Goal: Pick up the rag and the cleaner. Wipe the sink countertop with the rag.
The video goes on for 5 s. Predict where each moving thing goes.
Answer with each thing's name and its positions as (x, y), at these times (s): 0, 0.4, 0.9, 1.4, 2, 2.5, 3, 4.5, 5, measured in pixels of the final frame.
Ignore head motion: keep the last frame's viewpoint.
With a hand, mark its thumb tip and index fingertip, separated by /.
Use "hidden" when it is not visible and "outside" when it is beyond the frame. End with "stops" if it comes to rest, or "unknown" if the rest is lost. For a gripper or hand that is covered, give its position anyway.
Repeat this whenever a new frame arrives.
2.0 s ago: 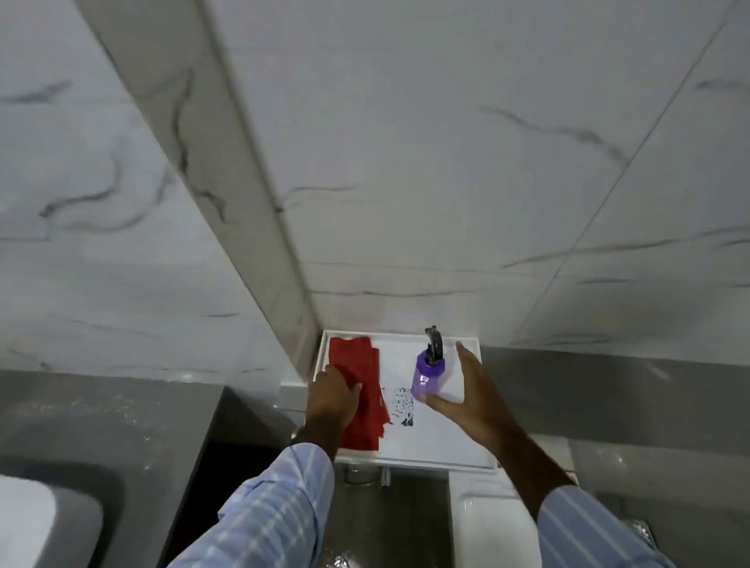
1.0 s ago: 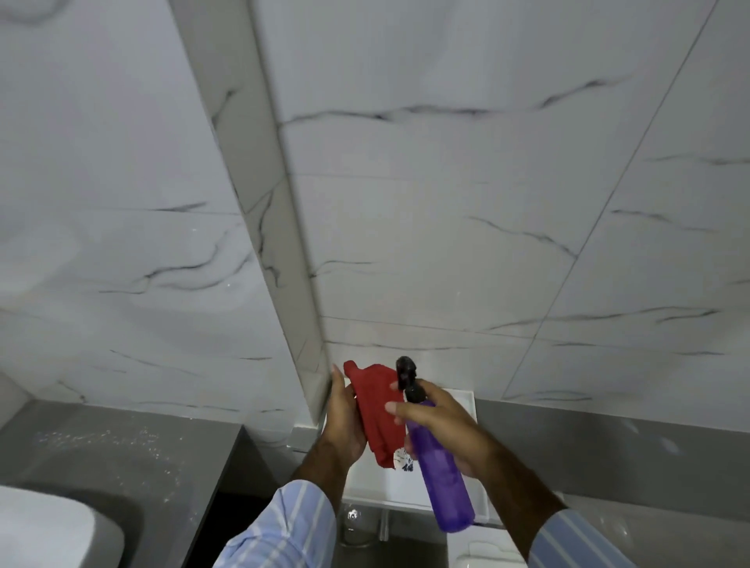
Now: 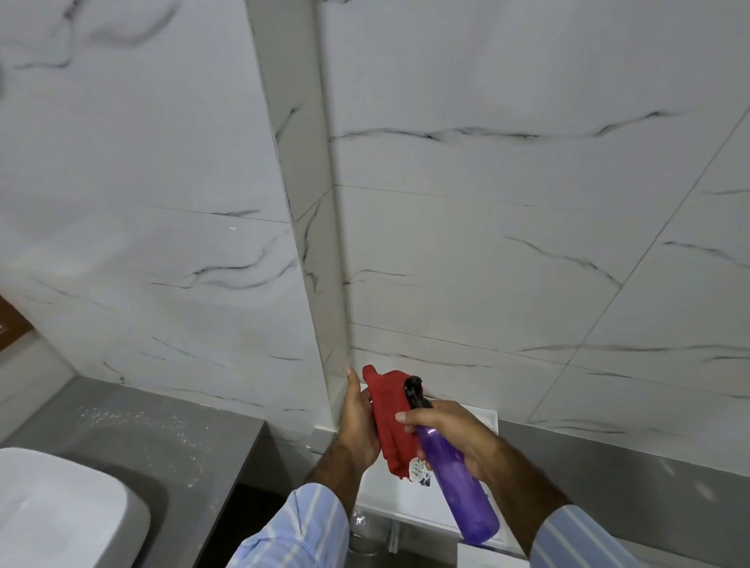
red rag: (393, 418) (387, 426) (369, 452) (315, 504) (125, 417) (91, 427) (80, 450) (148, 412) (131, 435)
purple spray bottle: (449, 468) (439, 419) (435, 432) (427, 445) hidden hidden hidden hidden hidden
left hand: (349, 367)/(401, 390) (350, 379)/(394, 394) (340, 402)/(373, 419) (302, 494)/(321, 467) (78, 450)/(79, 435) (41, 432)/(52, 424) outside (9, 483)/outside outside
right hand: (397, 422)/(404, 427) (422, 396)/(424, 401) (410, 424)/(426, 408) (358, 445)/(333, 490) (154, 397)/(163, 391) (120, 434)/(115, 428) (120, 472)/(96, 466) (149, 427)/(150, 403) (129, 452)/(132, 428)

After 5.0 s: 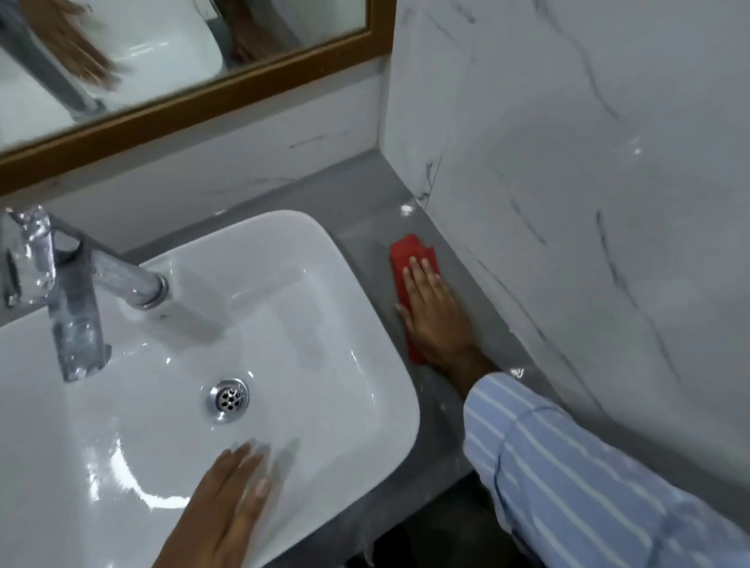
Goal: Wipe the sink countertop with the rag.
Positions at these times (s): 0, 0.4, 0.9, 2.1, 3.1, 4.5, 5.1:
red rag: (409, 281) (486, 347) (494, 353) (413, 453) outside outside outside
left hand: (264, 484)/(273, 437) outside/(234, 465) outside/(235, 470) outside/(99, 558) outside/(14, 526) unknown
right hand: (400, 303)/(411, 270) (472, 367)/(494, 340) (491, 375)/(506, 341) (402, 491)/(421, 446) outside outside outside

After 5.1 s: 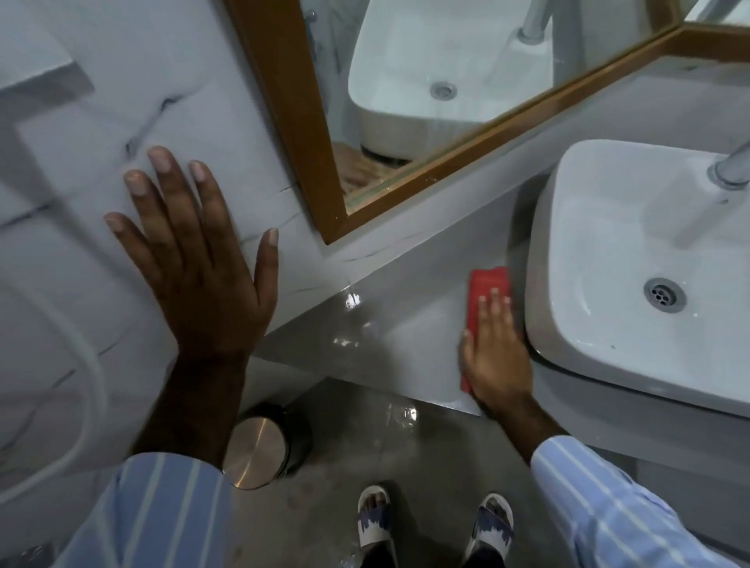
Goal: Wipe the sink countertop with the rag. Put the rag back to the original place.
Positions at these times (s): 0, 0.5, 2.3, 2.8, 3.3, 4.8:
red rag: (483, 310) (339, 336) hidden hidden (431, 361) outside
right hand: (468, 336)/(484, 303) (346, 389)/(339, 348) unknown

